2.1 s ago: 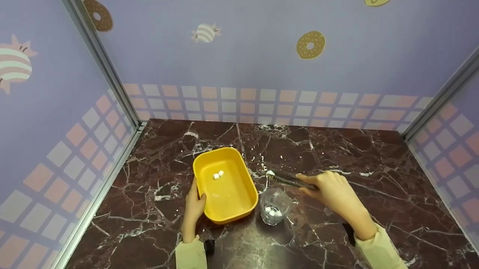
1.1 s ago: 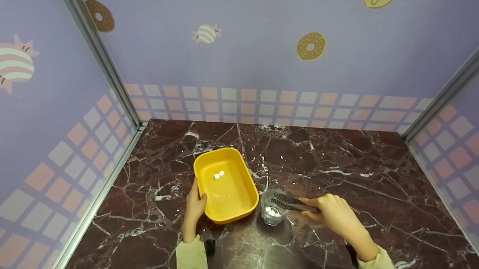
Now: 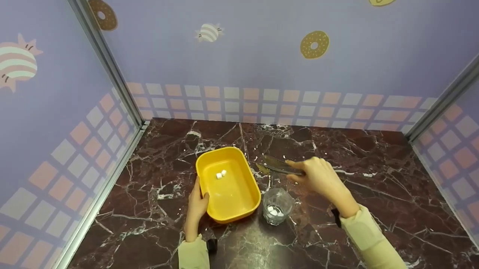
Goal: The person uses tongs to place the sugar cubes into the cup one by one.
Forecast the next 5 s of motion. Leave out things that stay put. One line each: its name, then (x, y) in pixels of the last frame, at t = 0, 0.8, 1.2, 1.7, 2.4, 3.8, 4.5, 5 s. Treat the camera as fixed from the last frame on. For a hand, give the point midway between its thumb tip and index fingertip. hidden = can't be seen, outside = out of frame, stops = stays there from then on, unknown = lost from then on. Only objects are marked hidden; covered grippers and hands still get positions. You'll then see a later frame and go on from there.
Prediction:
metal tongs: (280, 167) (240, 159) (235, 167) (232, 171) (232, 172) (275, 168) (300, 198) (299, 204)
white sugar cube: (224, 173) (224, 173) (224, 173) (224, 173) (224, 172) (258, 164) (281, 191) (277, 206)
right hand: (283, 166) (243, 159) (240, 166) (237, 170) (240, 170) (278, 167) (304, 197) (303, 204)

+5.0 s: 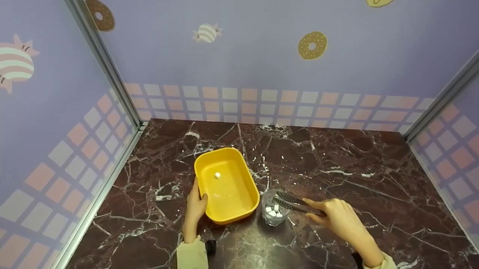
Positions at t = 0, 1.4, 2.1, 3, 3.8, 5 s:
metal tongs: (297, 205) (262, 156) (232, 158) (225, 175) (229, 174) (254, 149)
white sugar cube: (218, 176) (218, 176) (218, 176) hidden (219, 174) (235, 144)
right hand: (301, 204) (264, 155) (236, 158) (230, 174) (234, 172) (256, 149)

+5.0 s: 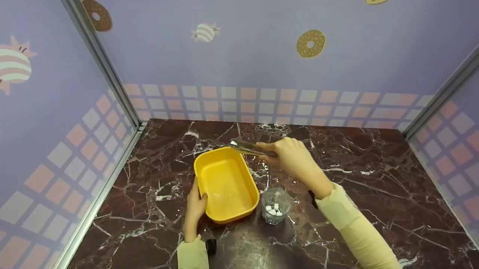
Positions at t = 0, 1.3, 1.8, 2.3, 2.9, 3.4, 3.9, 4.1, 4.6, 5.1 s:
metal tongs: (253, 149) (297, 201) (297, 203) (298, 201) (303, 191) (295, 177) (276, 170) (273, 170) (269, 173) (269, 173)
white sugar cube: (234, 143) (277, 194) hidden hidden hidden hidden hidden hidden hidden hidden
right hand: (255, 148) (299, 201) (300, 204) (302, 202) (307, 193) (300, 177) (282, 170) (278, 170) (274, 172) (274, 172)

